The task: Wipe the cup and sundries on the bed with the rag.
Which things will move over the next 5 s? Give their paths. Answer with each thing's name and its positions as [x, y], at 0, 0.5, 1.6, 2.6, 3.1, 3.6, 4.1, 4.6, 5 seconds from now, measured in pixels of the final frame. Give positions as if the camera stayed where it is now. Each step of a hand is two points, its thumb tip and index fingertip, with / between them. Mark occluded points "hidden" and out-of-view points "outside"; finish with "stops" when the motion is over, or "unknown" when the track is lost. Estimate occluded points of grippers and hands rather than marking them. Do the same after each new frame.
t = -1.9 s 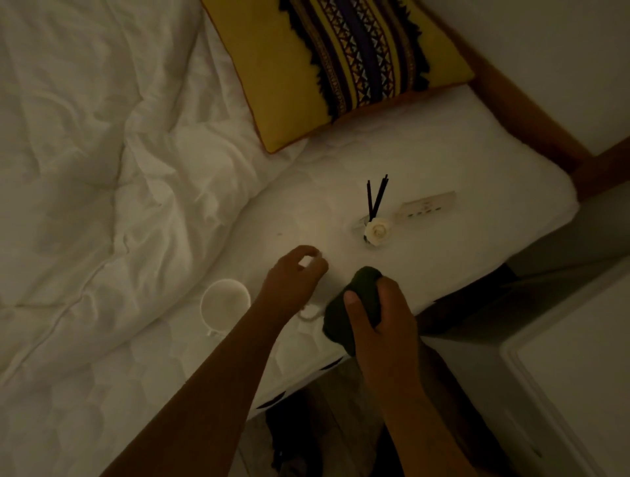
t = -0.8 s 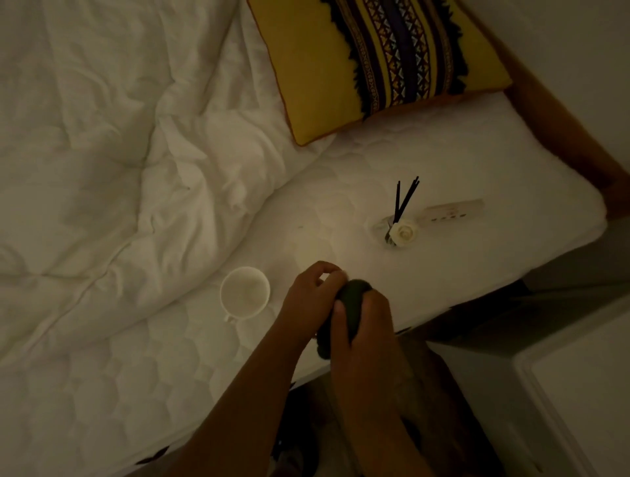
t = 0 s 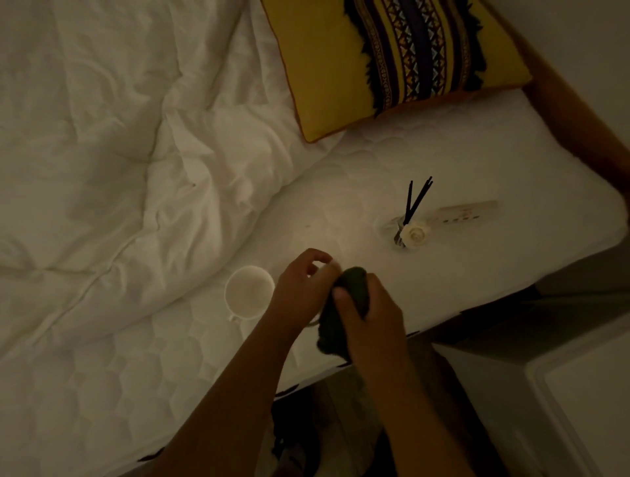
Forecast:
dark green rag: [341, 311] [374, 347] [459, 258] [501, 263] [498, 289] [464, 276] [427, 312] [465, 320] [523, 324]
white cup: [317, 290] [328, 262] [321, 268] stops
reed diffuser with white rose: [408, 229] [408, 229] [426, 212] [464, 222] [487, 244] [446, 232] [412, 234] [386, 238] [388, 237]
left hand: [337, 261]/[339, 260] [349, 275]/[332, 237] [440, 225]/[437, 219] [481, 231]/[475, 226] [489, 254]/[481, 242] [456, 241]/[446, 238] [414, 236]/[423, 228] [398, 255]/[382, 242] [450, 226]/[432, 196]
right hand: [333, 287]/[343, 284] [373, 320]/[383, 317] [463, 242]/[467, 244] [499, 247]/[501, 248] [503, 237]/[497, 237] [475, 248]/[477, 247] [432, 290]/[437, 279] [477, 296]/[470, 284] [534, 301]/[531, 287]

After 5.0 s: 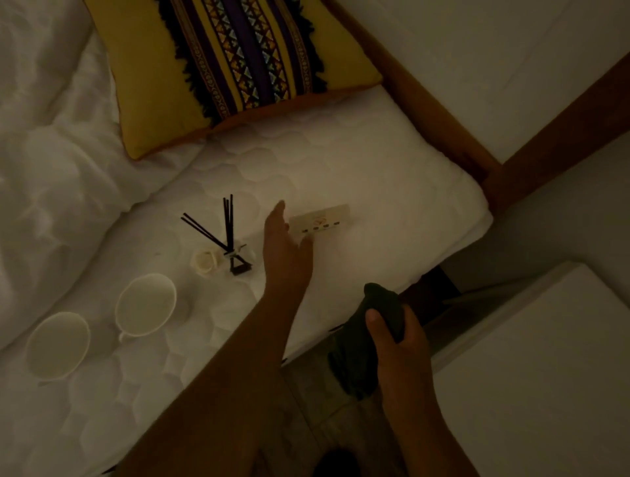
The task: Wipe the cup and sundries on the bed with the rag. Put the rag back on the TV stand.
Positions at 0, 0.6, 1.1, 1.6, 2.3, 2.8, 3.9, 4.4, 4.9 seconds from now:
dark green rag: [360, 341] [316, 241] [323, 243] [343, 245] [362, 363] [355, 350] hidden hidden hidden
small no-smoking sign: [321, 220] [378, 234] [303, 283] [319, 295] [325, 230] [319, 228] hidden hidden hidden
left hand: [307, 237]/[285, 206] [315, 272]/[329, 275] [301, 288]/[312, 280] [301, 293]/[310, 284] [311, 243]/[312, 235] [334, 267]/[315, 246] unknown
right hand: [368, 313]/[371, 297] [308, 241]/[326, 235] [307, 240]/[333, 244] [325, 242]/[351, 245] [355, 328]/[360, 349] [362, 303]/[350, 311] unknown

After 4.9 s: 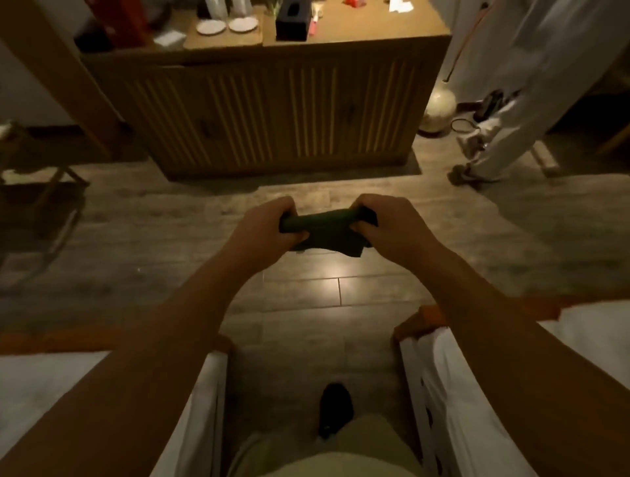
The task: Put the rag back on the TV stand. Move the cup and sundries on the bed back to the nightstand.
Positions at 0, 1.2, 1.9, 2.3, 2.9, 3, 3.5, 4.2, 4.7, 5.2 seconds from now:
dark green rag: [329, 231] outside [361, 10] [363, 5] hidden hidden hidden hidden hidden hidden
left hand: [304, 231]/[297, 226] [352, 0]/outside [345, 27]/[341, 18] [406, 21]/[406, 20] [457, 185]/[466, 195] [448, 235]/[460, 245] outside unknown
right hand: [356, 222]/[351, 215] outside [371, 22]/[378, 22] [412, 19]/[417, 23] [434, 204]/[437, 216] [423, 257]/[425, 269] outside unknown

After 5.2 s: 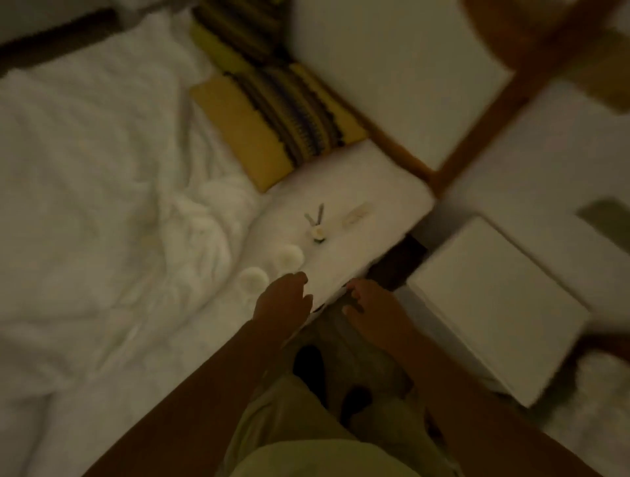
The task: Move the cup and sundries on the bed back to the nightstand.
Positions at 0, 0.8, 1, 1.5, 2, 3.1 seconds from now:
white cup: [253, 281] [256, 281] [280, 281] [429, 254] [512, 251] hidden
white cup: [287, 259] [288, 263] [311, 268] [477, 271] [535, 268] hidden
left hand: [312, 293]/[306, 278] [273, 287]/[259, 265] [296, 289]/[285, 265] [436, 268]/[440, 246] [506, 263]/[525, 249] [330, 260]/[323, 252]
right hand: [344, 306]/[347, 283] [292, 280]/[277, 251] [308, 286]/[304, 252] [460, 278]/[482, 257] [517, 269]/[550, 260] [368, 238]/[372, 222]

